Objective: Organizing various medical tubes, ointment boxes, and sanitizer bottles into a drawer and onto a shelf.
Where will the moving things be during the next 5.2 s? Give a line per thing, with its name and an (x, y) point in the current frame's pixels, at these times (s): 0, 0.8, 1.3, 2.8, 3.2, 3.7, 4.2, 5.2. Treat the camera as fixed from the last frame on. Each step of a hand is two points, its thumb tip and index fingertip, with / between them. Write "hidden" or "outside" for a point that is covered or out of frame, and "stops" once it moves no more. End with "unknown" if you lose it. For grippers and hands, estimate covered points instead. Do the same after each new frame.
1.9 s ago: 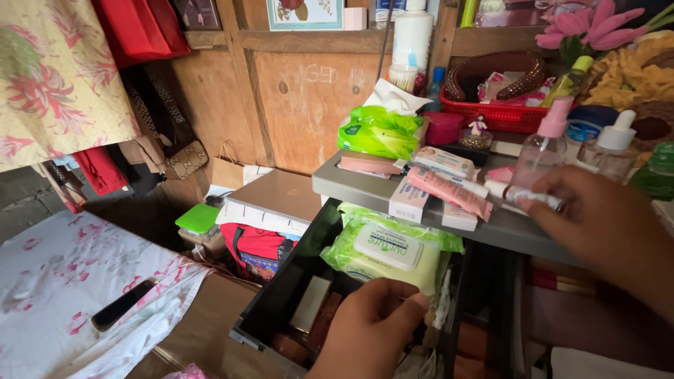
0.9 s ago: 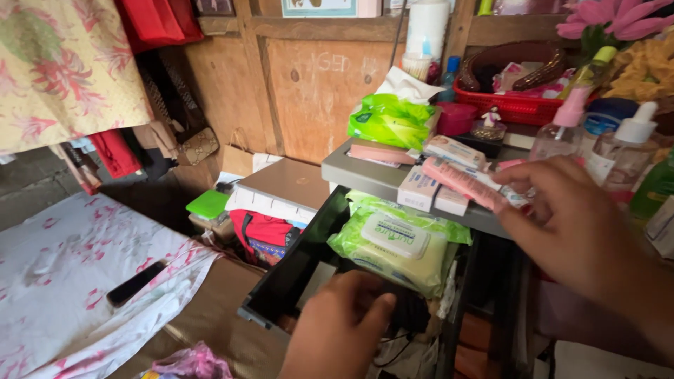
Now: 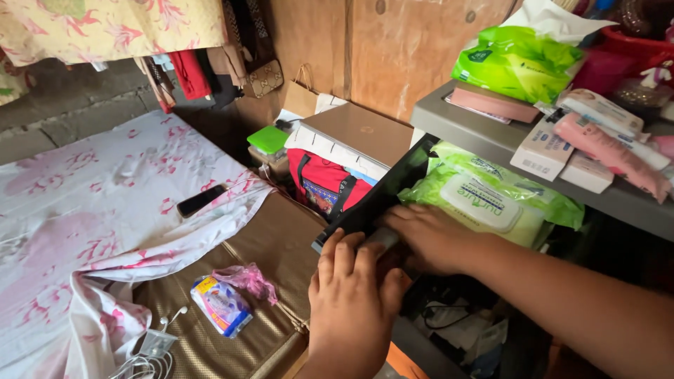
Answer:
silver cosmetic box and red lip tint bunch: (383, 242) (418, 208) (608, 65) (606, 91) stops
right hand: (409, 264)/(379, 223) (425, 240)/(426, 197) (597, 110)/(627, 70) (602, 121)/(639, 73) (633, 99)/(665, 59) (418, 226)/(419, 218) (397, 275)/(402, 240) (406, 290)/(389, 245)

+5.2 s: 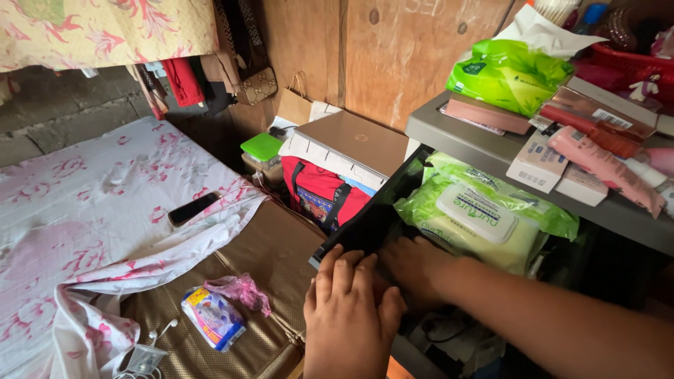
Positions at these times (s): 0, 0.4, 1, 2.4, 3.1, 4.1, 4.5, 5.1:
clear cotton swab box with orange label: hidden hidden hidden (401, 176) (447, 190) (410, 277) (382, 281) (383, 286)
left hand: (394, 294)/(368, 250) (391, 291)/(392, 272) (431, 290)/(411, 260) (340, 157)/(422, 221) (372, 180)/(404, 229) (381, 312)/(363, 308) (383, 315)/(369, 312) (382, 315)/(370, 317)
right hand: (401, 303)/(384, 257) (407, 284)/(397, 269) (400, 283)/(381, 258) (459, 232)/(409, 113) (466, 175)/(457, 118) (403, 263)/(410, 233) (381, 270)/(386, 259) (388, 292)/(389, 279)

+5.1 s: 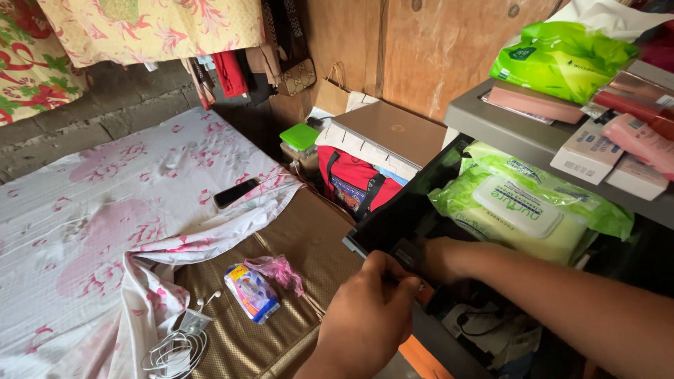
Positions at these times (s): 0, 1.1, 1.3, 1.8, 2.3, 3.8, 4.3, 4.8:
small round peach jar: hidden hidden hidden hidden hidden (480, 244) (477, 257) (477, 255)
green Nurture wipes pack with white lid: (517, 207) (517, 207) (517, 207) (531, 183) (521, 191) (549, 158) (533, 182) (533, 184)
left hand: (414, 283)/(401, 286) (466, 240)/(434, 265) (486, 263)/(452, 249) (526, 232)/(488, 247) (500, 266)/(465, 257) (495, 200)/(498, 232) (488, 213)/(494, 242) (479, 212)/(488, 239)
right hand: (419, 276)/(421, 265) (587, 198)/(565, 216) (594, 200)/(571, 215) (587, 215)/(579, 212) (581, 200)/(574, 207) (539, 206)/(523, 207) (507, 224)/(494, 190) (522, 227)/(514, 199)

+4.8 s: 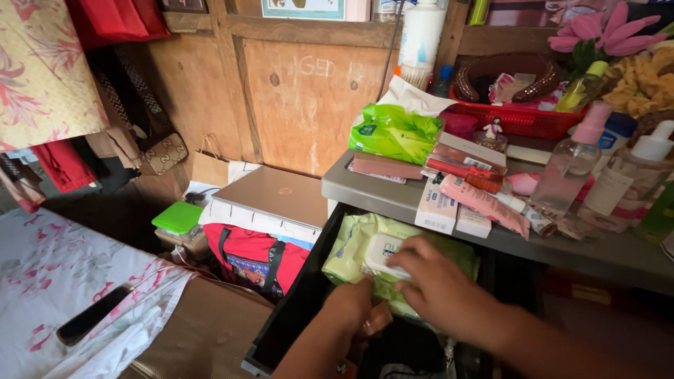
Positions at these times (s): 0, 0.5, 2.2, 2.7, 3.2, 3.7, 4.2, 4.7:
small round peach jar: (376, 319) (374, 327) hidden hidden hidden (346, 305) (345, 327) (297, 368)
green Nurture wipes pack with white lid: (395, 260) (406, 269) (406, 250) (406, 256) stops
right hand: (401, 290)/(388, 265) (406, 377)/(397, 353) (378, 329)/(377, 300) (389, 334)/(390, 304) (387, 327)/(382, 303) (375, 295)/(365, 302) (352, 318)/(351, 302) (310, 361)/(305, 348)

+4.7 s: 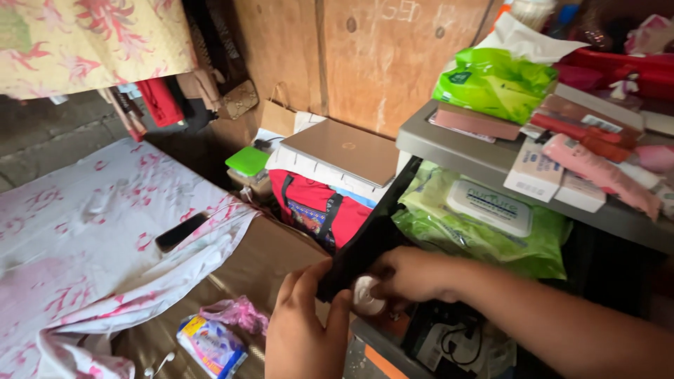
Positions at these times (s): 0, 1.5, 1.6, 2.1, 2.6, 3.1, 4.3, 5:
blue and white hydrocortisone box: hidden outside outside outside outside outside (327, 242) (361, 248)
white Rx medicine box: hidden outside outside outside outside outside (424, 262) (441, 333)
left hand: (344, 294)/(326, 262) outside outside outside outside outside (308, 247)/(321, 247) (346, 253)/(349, 248)
right hand: (376, 294)/(370, 283) outside outside outside outside outside (446, 263)/(448, 258) (450, 335)/(443, 297)

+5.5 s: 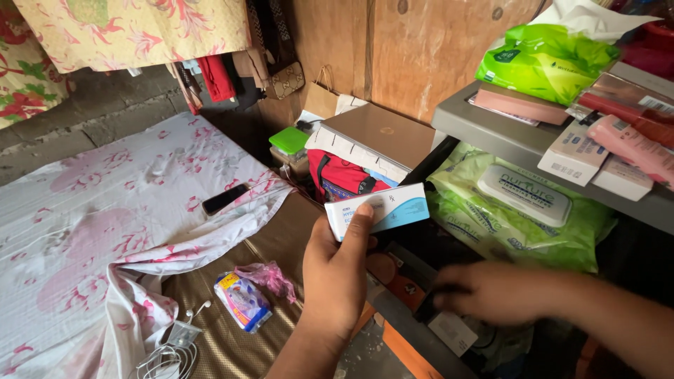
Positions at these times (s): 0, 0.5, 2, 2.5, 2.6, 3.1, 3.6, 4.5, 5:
blue and white hydrocortisone box: (377, 211) (384, 208) (332, 188) (402, 219) (425, 227) (509, 316) (496, 328) (475, 347) hidden
white Rx medicine box: (453, 332) hidden (440, 308) (446, 331) stops
left hand: (363, 210)/(367, 213) (371, 204)/(377, 211) (300, 201)/(320, 195) (395, 220)/(390, 232) (430, 232)/(408, 242) (466, 333)/(455, 283) (437, 299)/(430, 284) (365, 337)/(353, 317) (456, 309)/(446, 277)
right hand: (440, 304)/(435, 292) (448, 342)/(446, 319) (444, 338)/(456, 294) (469, 317)/(467, 225) (466, 290)/(466, 196) (510, 329)/(494, 266) (472, 367)/(442, 316) (458, 324)/(458, 291) (659, 168)/(659, 156)

